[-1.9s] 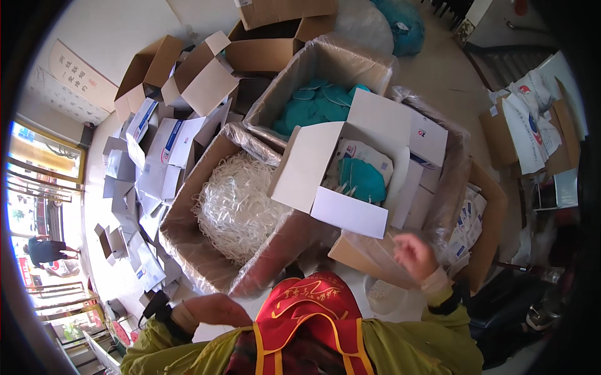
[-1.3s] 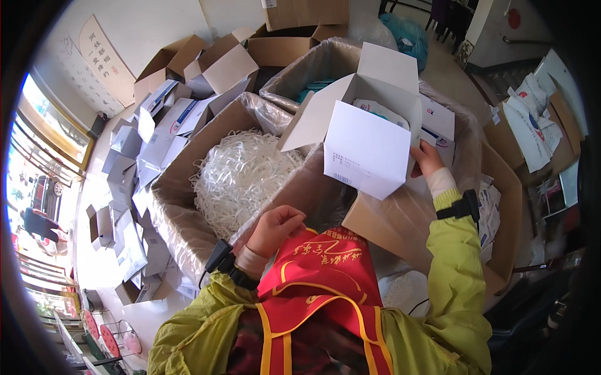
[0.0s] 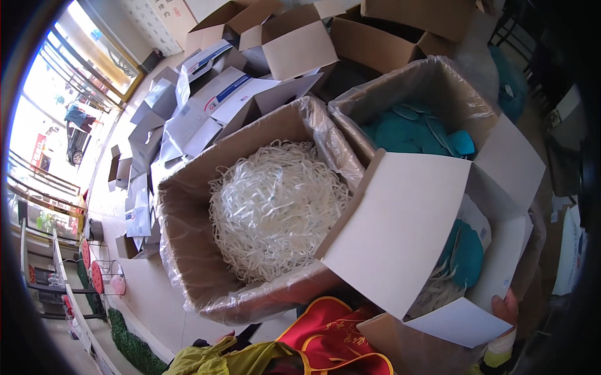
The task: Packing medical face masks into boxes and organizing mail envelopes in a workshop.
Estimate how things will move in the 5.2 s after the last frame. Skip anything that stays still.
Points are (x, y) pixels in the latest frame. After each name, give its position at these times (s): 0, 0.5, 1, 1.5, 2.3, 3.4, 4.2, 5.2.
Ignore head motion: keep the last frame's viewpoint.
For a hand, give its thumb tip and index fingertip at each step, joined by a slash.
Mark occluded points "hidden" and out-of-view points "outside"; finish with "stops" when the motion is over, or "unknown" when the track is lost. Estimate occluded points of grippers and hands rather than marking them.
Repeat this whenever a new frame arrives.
open white cardboard box: (451, 248) (474, 307) (415, 361) outside outside outside outside outside
stack of teal masks: (463, 253) (463, 253) (463, 253) (463, 253) (463, 253) (463, 253) (463, 253) (393, 347)
left hand: (241, 336)/(236, 339) (271, 306)/(263, 303) (296, 312)/(295, 309) outside outside (205, 295)/(211, 296) (238, 303)/(240, 305) (384, 364)/(390, 355)
right hand: (496, 298)/(492, 281) (461, 352)/(460, 342) (420, 371)/(424, 364) (446, 352)/(450, 341) outside outside outside (405, 372)/(413, 367)

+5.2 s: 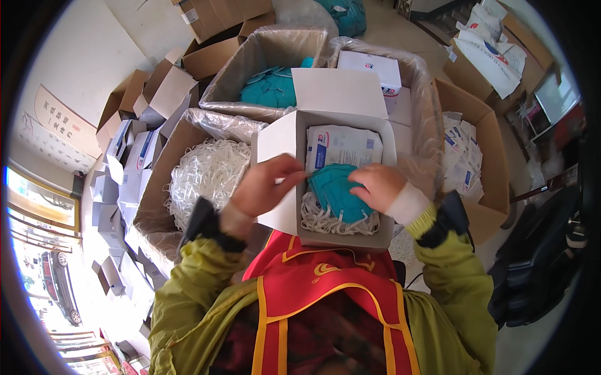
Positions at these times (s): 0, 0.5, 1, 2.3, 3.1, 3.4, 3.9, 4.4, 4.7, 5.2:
stack of teal masks: (338, 192) (341, 204) (347, 156) (321, 94) (326, 76) (344, 117) (334, 127) (337, 149) (322, 184) (316, 231)
left hand: (301, 177)/(300, 170) (325, 170)/(326, 165) (330, 168)/(331, 119) (318, 120)/(338, 113) (320, 88)/(339, 101) (339, 149)/(337, 131) (329, 188)/(324, 130) (308, 168)/(322, 138) (306, 195)/(307, 176) (331, 254)/(323, 236)
right hand: (355, 191)/(355, 182) (349, 200)/(345, 176) (358, 143)/(352, 118) (363, 173)/(338, 124) (391, 135)/(382, 96) (382, 124)/(370, 117) (366, 127)/(354, 121) (362, 166)/(346, 162) (363, 186)/(356, 192) (336, 247)/(325, 223)

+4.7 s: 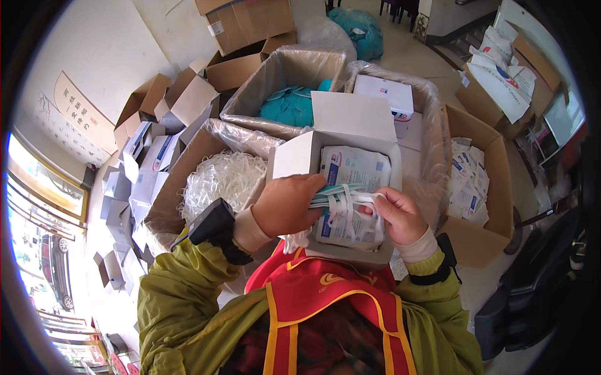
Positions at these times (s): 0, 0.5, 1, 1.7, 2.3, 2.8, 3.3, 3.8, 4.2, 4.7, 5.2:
stack of teal masks: (333, 197) (328, 241) (319, 297) (314, 167) (334, 292) (243, 246) (328, 157) (322, 151) (339, 234) (208, 209) (341, 181)
bundle of white elastic straps: hidden hidden hidden hidden hidden (415, 293) (373, 195) (367, 217) (362, 238) (460, 255) (424, 243)
left hand: (318, 208)/(320, 191) (336, 265)/(330, 248) (283, 315)/(282, 308) (296, 195)/(300, 181) (303, 306)/(305, 299) (229, 275)/(231, 265) (305, 187)/(310, 176) (307, 174)/(309, 161) (309, 255)/(316, 240) (209, 247)/(205, 239) (335, 199)/(332, 171)
right hand: (370, 202)/(364, 208) (342, 256)/(333, 233) (389, 331)/(404, 323) (341, 218)/(333, 213) (380, 314)/(394, 305) (419, 303)/(422, 292) (378, 172)/(362, 166) (368, 219)/(349, 222) (369, 252)/(369, 243) (449, 269)/(442, 269) (372, 200)/(356, 178)

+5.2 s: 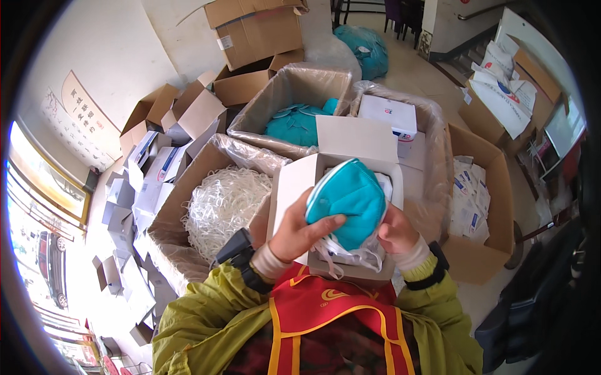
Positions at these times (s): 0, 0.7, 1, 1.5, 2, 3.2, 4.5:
stack of teal masks: (347, 202) (350, 206) (329, 209) (335, 296) (271, 214) (333, 258) (284, 283)
bundle of white elastic straps: (425, 262) (379, 246) (385, 254) (367, 298) (451, 228) (366, 260) (461, 286)
left hand: (342, 220)/(339, 193) (328, 213)/(343, 204) (320, 218)/(327, 203) (312, 309)/(321, 296) (248, 231)/(252, 221) (313, 278)/(323, 265) (251, 305)/(253, 291)
right hand: (377, 221)/(361, 200) (387, 206)/(351, 209) (373, 269)/(360, 263) (374, 308)/(379, 300) (447, 232)/(440, 232) (370, 270)/(370, 262) (456, 295)/(457, 288)

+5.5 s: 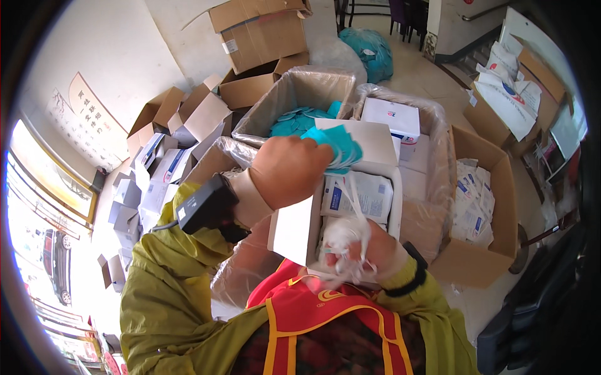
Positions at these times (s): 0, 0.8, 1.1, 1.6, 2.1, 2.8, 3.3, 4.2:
stack of teal masks: (332, 148) (237, 212) (275, 112) hidden hidden hidden hidden hidden
bundle of white elastic straps: (346, 244) (452, 246) (395, 250) (454, 278) (435, 246) (300, 231) hidden hidden
left hand: (314, 175)/(316, 164) (233, 223)/(233, 213) (260, 117)/(264, 118) (295, 185)/(295, 187) (342, 237)/(337, 216) (293, 229)/(295, 203) (206, 212)/(198, 196) (338, 220)/(334, 218)
right hand: (343, 259)/(321, 238) (442, 253)/(442, 251) (383, 256)/(384, 253) (453, 275)/(451, 273) (428, 243)/(426, 241) (291, 249)/(282, 239) (342, 216)/(343, 212) (343, 229)/(351, 225)

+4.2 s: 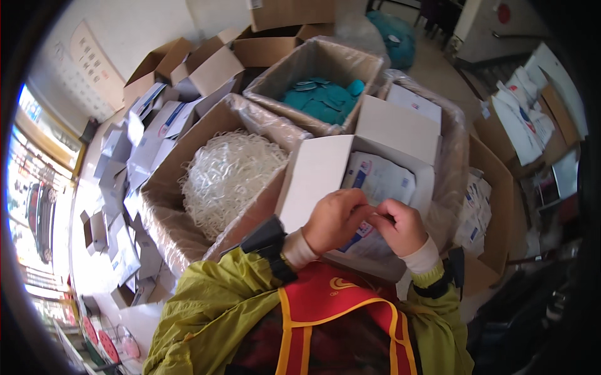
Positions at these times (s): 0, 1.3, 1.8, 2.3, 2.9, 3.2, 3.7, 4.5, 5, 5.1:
white printed mask packet: (366, 236) (374, 246) (381, 208) (375, 223) (382, 252) (375, 283) (379, 265) (390, 233) (380, 218) (377, 224)
white printed mask packet: (380, 179) (380, 179) (366, 176) (371, 188) (376, 224) (360, 252) (382, 256) (376, 207) (377, 209) (372, 215)
single teal mask: hidden (348, 231) (297, 188) (311, 223) (341, 252) (313, 212) (315, 268) (221, 218) (286, 219) (291, 226)
single teal mask: hidden hidden hidden hidden hidden (373, 249) (345, 231) (255, 144) (284, 208) (290, 219)
left hand: (369, 210)/(363, 207) (348, 233)/(350, 227) (270, 173)/(269, 158) (329, 168)/(319, 184) (374, 203)/(369, 204) (334, 157)/(328, 162) (354, 238)/(364, 229) (209, 149)/(204, 152) (278, 143)/(280, 177) (313, 162)/(303, 182)
right hand: (370, 220)/(379, 217) (384, 224)/(386, 220) (377, 178)/(379, 163) (371, 193)/(375, 186) (386, 220)/(389, 218) (388, 275)/(389, 271) (395, 236)/(397, 234) (389, 195)/(396, 194) (373, 186)/(374, 178) (371, 190)/(371, 185)

